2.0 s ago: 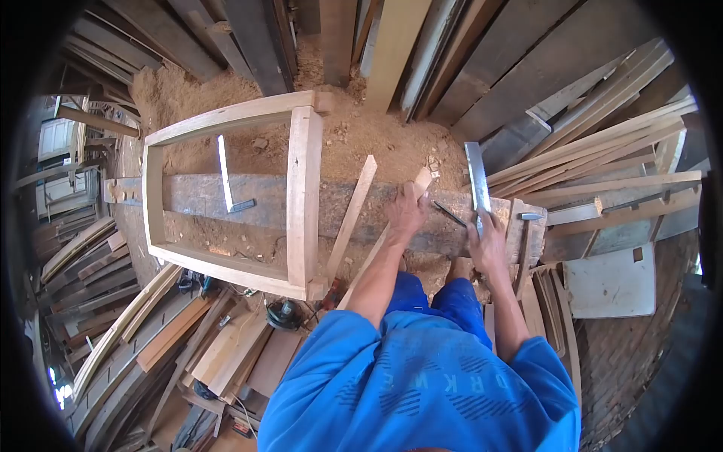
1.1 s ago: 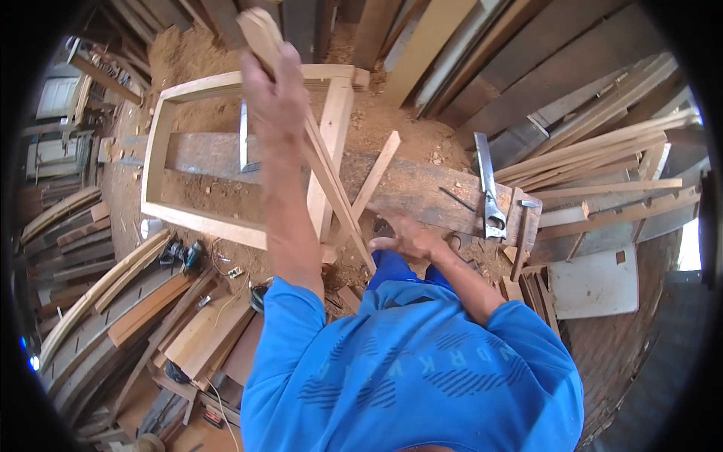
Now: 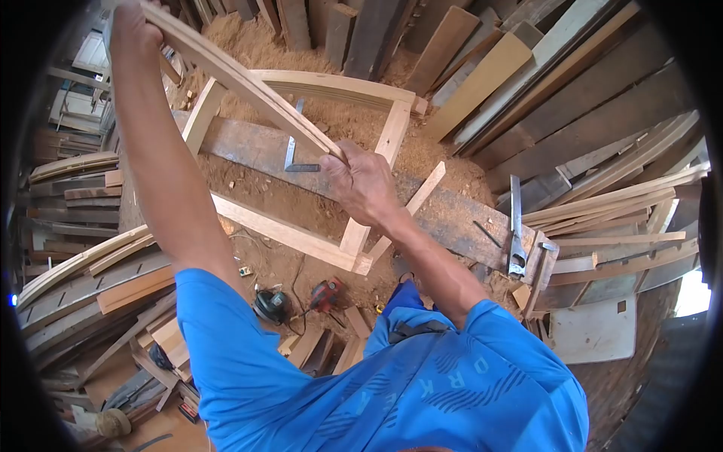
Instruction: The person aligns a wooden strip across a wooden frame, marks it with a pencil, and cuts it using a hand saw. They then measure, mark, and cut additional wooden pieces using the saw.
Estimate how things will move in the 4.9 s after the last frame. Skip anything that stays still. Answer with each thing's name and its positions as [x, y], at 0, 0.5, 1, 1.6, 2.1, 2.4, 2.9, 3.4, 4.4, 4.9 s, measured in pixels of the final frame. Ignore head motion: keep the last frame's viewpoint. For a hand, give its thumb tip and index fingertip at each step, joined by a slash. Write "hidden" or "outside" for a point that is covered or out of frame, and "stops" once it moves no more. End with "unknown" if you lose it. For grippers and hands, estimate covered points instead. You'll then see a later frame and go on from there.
hand saw: [516, 226] [516, 226] [516, 226] [519, 221] [554, 265] [608, 253] [568, 200] [552, 193] [549, 236] [541, 230]
long pale wooden strips held together: [271, 104] [422, 217] [479, 244] [493, 206] [494, 237] [503, 225] [513, 225] [503, 262] [519, 232] [519, 231]
left hand: outside [299, 134]/[250, 127] [449, 254]/[459, 234] [459, 229]/[458, 211] [452, 266]/[453, 249] [479, 243]/[478, 226] [481, 243]/[482, 225] [464, 286]/[464, 268] [500, 222]/[511, 215] [499, 223]/[511, 215]
right hand: [322, 162]/[333, 159] [424, 220]/[429, 225] [466, 237]/[467, 242] [502, 265]/[515, 254] [550, 283]/[557, 278] [591, 286]/[596, 280] [582, 232]/[581, 221] [568, 223]/[568, 211] [552, 265]/[551, 257] [545, 257]/[544, 250]

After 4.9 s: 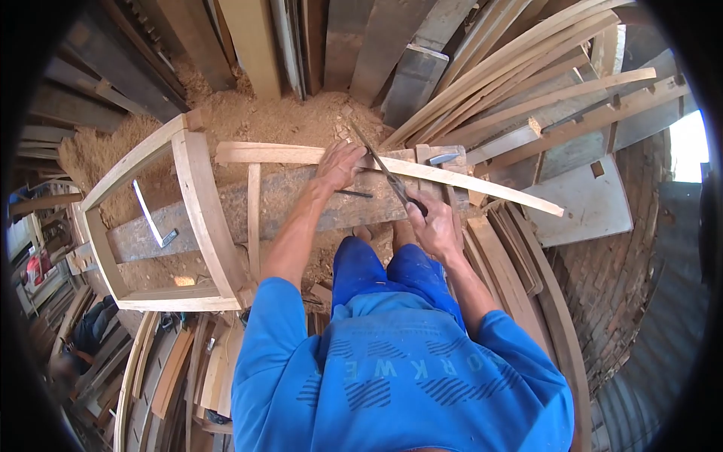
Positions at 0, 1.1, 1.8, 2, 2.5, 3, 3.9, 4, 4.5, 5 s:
hand saw: [387, 173] [384, 142] [386, 149] [391, 162] [378, 146] [365, 130] [366, 139] [358, 132] [379, 150] [408, 136]
long pale wooden strips held together: [386, 165] [395, 152] [392, 155] [392, 155] [392, 151] [395, 146] [392, 145] [391, 145] [393, 144] [388, 137]
left hand: [354, 170]/[363, 153] [369, 150]/[367, 137] [360, 140]/[356, 144] [362, 136]/[357, 141] [360, 139]/[356, 144] [358, 135]/[354, 137] [360, 137]/[355, 141] [359, 136]/[354, 141] [359, 136]/[355, 142] [350, 128]/[345, 135]
right hand: [413, 206]/[413, 191] [405, 172]/[404, 157] [411, 188]/[409, 175] [421, 203]/[419, 190] [408, 182]/[406, 170] [393, 163]/[393, 153] [402, 172]/[401, 161] [394, 163]/[392, 150] [415, 185]/[413, 173] [443, 207]/[446, 185]

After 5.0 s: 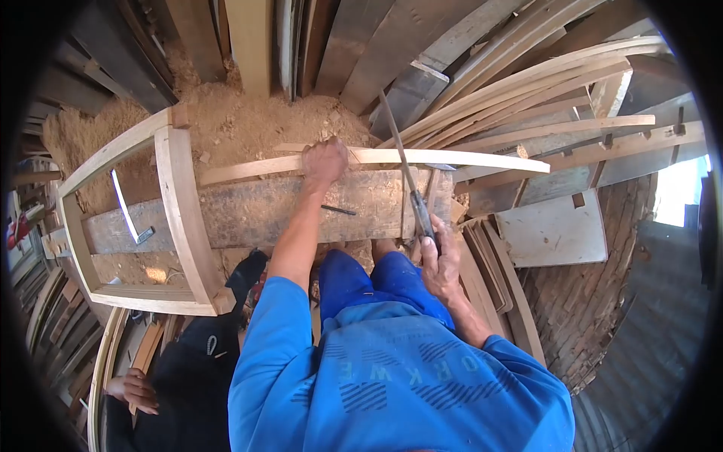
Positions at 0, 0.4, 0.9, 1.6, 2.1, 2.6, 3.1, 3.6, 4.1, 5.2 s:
hand saw: [408, 175] [391, 204] [365, 185] stops
long pale wooden strips held together: [378, 156] [357, 138] [364, 138] [351, 120] [372, 89] [465, 125] [448, 188] [422, 225] [383, 207] [337, 293]
short pale wooden strip: hidden hidden hidden [300, 136] [308, 128] [247, 150] [268, 192] [243, 177] [242, 209] [225, 419]
left hand: [340, 143]/[334, 149] [318, 124]/[314, 133] [326, 122]/[321, 131] [261, 57]/[323, 82] [313, 116]/[328, 47] [259, 136]/[242, 125] [283, 188]/[253, 170] [255, 147]/[233, 133] [277, 176]/[239, 160] [310, 304]/[365, 213]
right hand: [429, 239]/[434, 218] [413, 268]/[411, 249] [393, 138]/[396, 108] [338, 181]/[354, 102] [346, 167]/[379, 124] [411, 221]/[449, 143] [403, 263]/[427, 202] [379, 281]/[409, 224] [334, 263]/[378, 212] [310, 323]/[317, 265]

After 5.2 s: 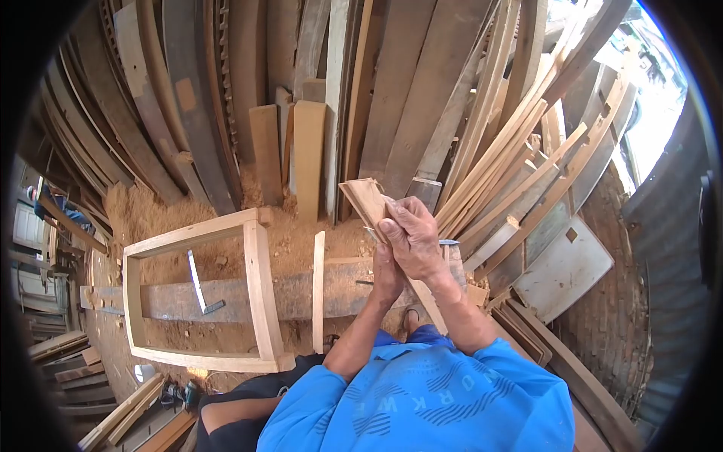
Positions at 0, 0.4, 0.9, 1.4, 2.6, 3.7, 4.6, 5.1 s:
long pale wooden strips held together: [390, 232] [361, 237] [380, 247] [360, 269] [393, 267] [396, 263] [347, 267] [353, 258]
dark pencil: [364, 282] [364, 282] [364, 282] [364, 282] [364, 282] hidden [378, 276] [389, 284]
left hand: [379, 244]/[397, 217] [340, 240]/[369, 222] [310, 223]/[325, 224] [262, 231]/[280, 206] [248, 247]/[261, 235] [390, 290]/[373, 278] [351, 287]/[339, 280] [355, 289]/[343, 278]
right hand: [382, 225]/[384, 199] [387, 230]/[390, 196] [407, 264]/[413, 258] [422, 298]/[417, 306] [399, 277]/[399, 268] [400, 257]/[401, 264] [389, 291]/[392, 282] [418, 294]/[424, 284]

